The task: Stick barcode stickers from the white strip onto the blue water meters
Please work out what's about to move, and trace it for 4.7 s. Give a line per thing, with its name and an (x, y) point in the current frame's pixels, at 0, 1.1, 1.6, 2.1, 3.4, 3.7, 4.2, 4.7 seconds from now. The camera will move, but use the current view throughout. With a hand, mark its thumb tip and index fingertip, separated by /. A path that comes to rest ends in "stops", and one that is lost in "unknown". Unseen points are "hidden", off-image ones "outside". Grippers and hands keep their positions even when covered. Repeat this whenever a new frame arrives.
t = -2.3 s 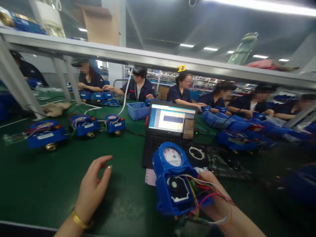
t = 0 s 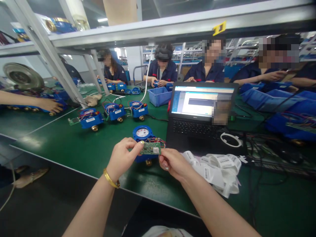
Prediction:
white strip of barcode stickers: (215, 171) (215, 171) (215, 171) (215, 171) (209, 173) (209, 171) (216, 162) (220, 163)
right hand: (157, 149)/(162, 161) (256, 158)/(250, 174) (240, 140)/(236, 148) (229, 150)/(225, 148) (239, 146)/(234, 145) (243, 148)/(235, 150) (254, 148)/(241, 147) (254, 148)/(233, 140)

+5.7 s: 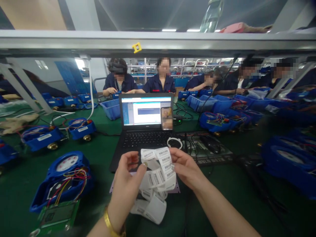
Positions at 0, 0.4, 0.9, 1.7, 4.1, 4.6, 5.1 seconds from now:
white strip of barcode stickers: (156, 181) (154, 183) (161, 182) (173, 192) (164, 173) (168, 169) (167, 171)
left hand: (144, 163)/(136, 155) (148, 159)/(147, 160) (157, 179)/(164, 182) (166, 179)/(167, 173) unknown
right hand: (172, 166)/(165, 153) (167, 166)/(160, 155) (175, 159)/(166, 149) (195, 149)/(195, 162) (169, 173)/(166, 164) (183, 156)/(182, 156) (186, 155)/(186, 158)

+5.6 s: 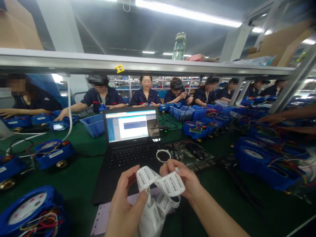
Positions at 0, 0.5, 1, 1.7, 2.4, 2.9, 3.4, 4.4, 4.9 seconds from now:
white strip of barcode stickers: (157, 196) (156, 202) (158, 210) (159, 200) (156, 211) (156, 216) (159, 206) (159, 207) (160, 212)
left hand: (144, 187)/(137, 170) (147, 194)/(148, 173) (149, 195)/(149, 174) (153, 208)/(152, 199) (155, 202)/(152, 206) (150, 215)/(149, 198) (135, 199)/(141, 174) (149, 208)/(160, 213) (138, 185)/(143, 200)
right hand: (175, 171)/(176, 175) (169, 173)/(159, 167) (162, 184)/(161, 180) (172, 164)/(172, 161) (160, 189)/(155, 183) (164, 183)/(167, 190) (174, 168)/(176, 173) (162, 185)/(149, 177) (160, 199)/(150, 187)

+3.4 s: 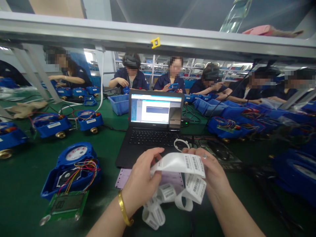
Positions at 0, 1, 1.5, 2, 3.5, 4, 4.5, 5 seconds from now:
white strip of barcode stickers: (177, 183) (178, 184) (179, 188) (173, 183) (181, 192) (180, 193) (184, 197) (185, 190)
left hand: (154, 171)/(163, 152) (169, 181)/(180, 189) (160, 160)/(161, 174) (164, 169)/(168, 172) (172, 180)/(174, 175) (168, 173)/(176, 164) (171, 179)/(171, 154) (160, 175)/(165, 155)
right hand: (199, 155)/(198, 161) (184, 167)/(169, 157) (181, 178)/(170, 165) (184, 173)/(170, 165) (204, 154)/(205, 170) (201, 157)/(175, 151) (181, 178)/(168, 161) (192, 167)/(179, 153)

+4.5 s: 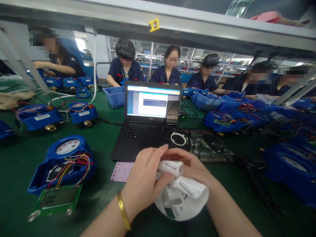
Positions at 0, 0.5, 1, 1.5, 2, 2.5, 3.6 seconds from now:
white strip of barcode stickers: (180, 190) (181, 182) (180, 182) (178, 189) (169, 194) (168, 192) (171, 186)
left hand: (167, 172)/(168, 148) (156, 168)/(162, 148) (157, 163)/(159, 151) (164, 164)/(163, 155) (168, 159)/(162, 158) (170, 165)/(168, 155) (164, 163)/(161, 158)
right hand: (178, 171)/(165, 154) (189, 160)/(176, 146) (189, 159)/(181, 146) (186, 161)/(176, 156) (171, 174)/(169, 159) (169, 158)/(168, 156) (171, 156)/(169, 157)

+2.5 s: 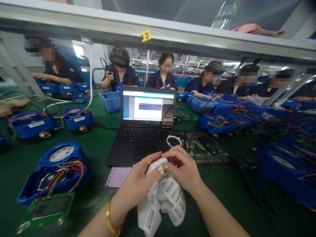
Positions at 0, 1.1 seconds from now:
white strip of barcode stickers: (162, 196) (165, 190)
left hand: (164, 168)/(163, 158) (158, 167)/(156, 161)

